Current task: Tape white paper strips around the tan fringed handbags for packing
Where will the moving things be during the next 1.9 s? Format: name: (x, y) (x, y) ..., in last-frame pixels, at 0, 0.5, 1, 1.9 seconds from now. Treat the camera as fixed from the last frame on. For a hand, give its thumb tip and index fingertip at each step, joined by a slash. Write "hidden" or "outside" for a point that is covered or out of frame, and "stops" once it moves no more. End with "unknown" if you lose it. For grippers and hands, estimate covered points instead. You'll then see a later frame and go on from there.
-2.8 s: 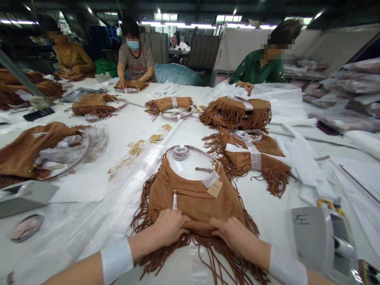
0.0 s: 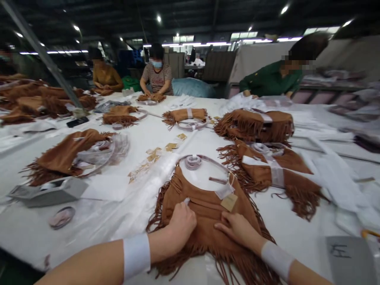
tan fringed handbag: (205, 222) (205, 213) (205, 215) (206, 223)
translucent paper band: (211, 271) (211, 271) (211, 271) outside
left hand: (194, 218)/(192, 218) (216, 244)/(223, 223) (215, 242)/(220, 218) (206, 284)/(218, 237)
right hand: (217, 221)/(225, 224) (221, 223)/(222, 223) (223, 217)/(218, 215) outside

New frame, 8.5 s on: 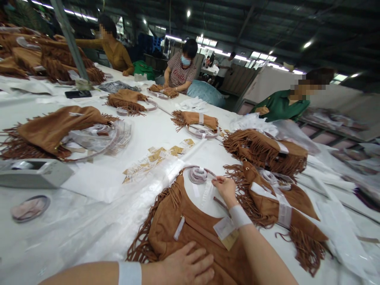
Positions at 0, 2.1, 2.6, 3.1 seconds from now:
white folded paper strip: hidden (367, 245) (375, 253) hidden
right hand: (213, 180)/(213, 180) (361, 265)/(358, 268) outside unknown

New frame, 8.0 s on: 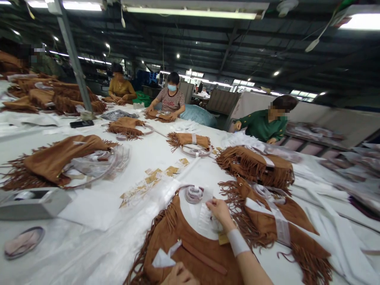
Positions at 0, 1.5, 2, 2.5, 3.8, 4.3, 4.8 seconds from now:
tan fringed handbag: (193, 252) (199, 284) (198, 284) (195, 280) (196, 282) (197, 279) (199, 279)
white folded paper strip: (165, 259) outside outside outside stops
translucent paper band: (207, 202) (199, 277) (201, 278) (199, 265) (197, 284) stops
right hand: (208, 203)/(207, 207) outside outside outside/(192, 272) outside outside outside

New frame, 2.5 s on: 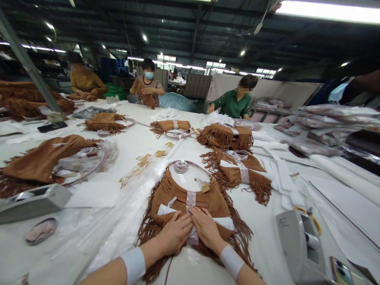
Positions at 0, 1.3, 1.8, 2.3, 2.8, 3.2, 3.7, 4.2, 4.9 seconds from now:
translucent paper band: (191, 203) (192, 214) (192, 213) (193, 214) (195, 207) (192, 205) (192, 204) (192, 204) (191, 196)
left hand: (188, 234)/(197, 222) (186, 241)/(196, 226) (187, 237)/(197, 224) (186, 238)/(197, 226) (185, 238)/(199, 229) (190, 235)/(197, 226) stops
right hand: (195, 217)/(188, 209) (198, 255)/(191, 251) (193, 262)/(186, 262) (187, 275)/(183, 271) (204, 197)/(198, 190) (197, 194)/(191, 192) (195, 193)/(192, 195) (196, 191)/(195, 192) (187, 200)/(187, 192)

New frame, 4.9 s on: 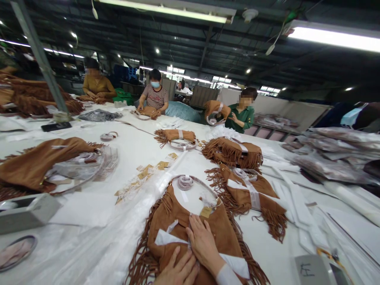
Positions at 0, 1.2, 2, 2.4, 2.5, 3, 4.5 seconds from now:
translucent paper band: (193, 223) (192, 243) (193, 240) (193, 241) stops
left hand: (190, 278)/(198, 267) outside/(198, 269) outside/(198, 271) outside/(196, 275) outside/(196, 275) outside/(194, 276) outside/(195, 275)
right hand: (189, 228)/(188, 217) (189, 229)/(189, 215) outside/(193, 269) outside outside outside outside

